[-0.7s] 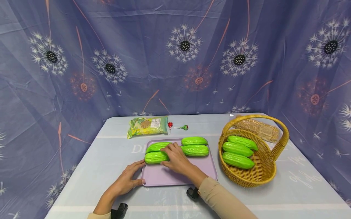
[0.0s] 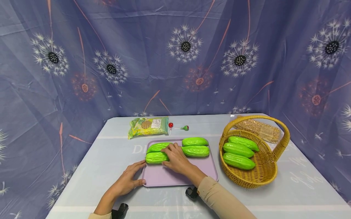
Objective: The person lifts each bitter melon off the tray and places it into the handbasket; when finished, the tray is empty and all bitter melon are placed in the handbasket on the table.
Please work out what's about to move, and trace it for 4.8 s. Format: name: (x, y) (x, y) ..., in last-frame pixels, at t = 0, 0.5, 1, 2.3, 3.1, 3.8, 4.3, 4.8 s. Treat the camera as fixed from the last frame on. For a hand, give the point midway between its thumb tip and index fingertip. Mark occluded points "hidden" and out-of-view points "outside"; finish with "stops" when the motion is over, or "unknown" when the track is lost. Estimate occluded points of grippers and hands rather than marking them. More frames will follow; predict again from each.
green bitter melon: (159, 158) (159, 157) (161, 157) (183, 158) (205, 158) (225, 159) (238, 162) (242, 166)
right hand: (161, 159) (161, 158) (163, 158) (188, 160) (212, 161) (234, 162) (245, 166) (250, 169)

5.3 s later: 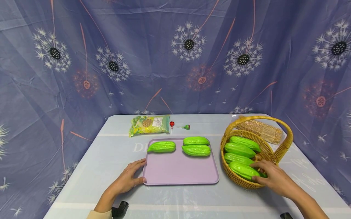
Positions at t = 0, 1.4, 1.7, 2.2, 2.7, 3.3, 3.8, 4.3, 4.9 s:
right hand: (252, 174) (249, 173) (249, 173) (247, 168) (233, 165) (212, 161) (200, 156) (197, 151) (197, 152)

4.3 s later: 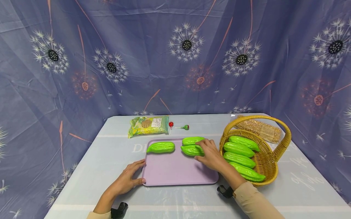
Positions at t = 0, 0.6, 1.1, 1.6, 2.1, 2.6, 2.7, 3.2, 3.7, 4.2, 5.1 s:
green bitter melon: (195, 150) (194, 151) (193, 151) (190, 154) (189, 156) (189, 156) (189, 156) (185, 162) (185, 162) (188, 161) (213, 156)
right hand: (195, 151) (196, 152) (195, 153) (194, 156) (194, 158) (195, 154) (195, 154) (191, 161) (191, 163) (195, 163) (221, 160)

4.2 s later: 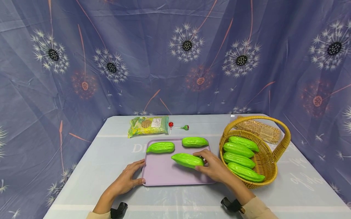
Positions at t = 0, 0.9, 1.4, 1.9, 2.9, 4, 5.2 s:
green bitter melon: (188, 161) (213, 156) (233, 154) (247, 156) (260, 157) (259, 157) (261, 160)
right hand: (195, 163) (221, 160) (241, 161) (254, 162) (265, 162) (263, 165) (260, 163)

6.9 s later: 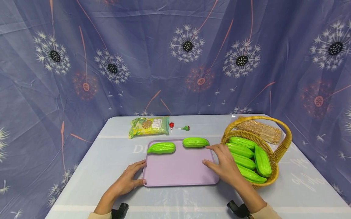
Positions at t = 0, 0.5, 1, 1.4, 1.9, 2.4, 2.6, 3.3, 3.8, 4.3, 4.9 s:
green bitter melon: (162, 148) (162, 148) (162, 148) (162, 148) (162, 148) (162, 148) (162, 148) (162, 148) (162, 147) (166, 149) (175, 151)
right hand: (206, 156) (190, 154) (178, 151) (172, 149) (167, 147) (166, 148) (166, 148) (166, 148) (167, 148) (172, 150) (183, 152)

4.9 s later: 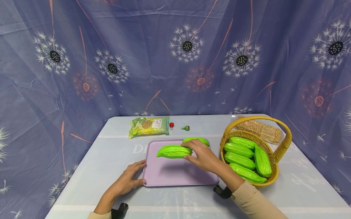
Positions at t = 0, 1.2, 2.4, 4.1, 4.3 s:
green bitter melon: (175, 151) (210, 152) (243, 147) (243, 141) (242, 141)
right hand: (182, 152) (221, 153) (255, 149) (252, 142) (252, 143)

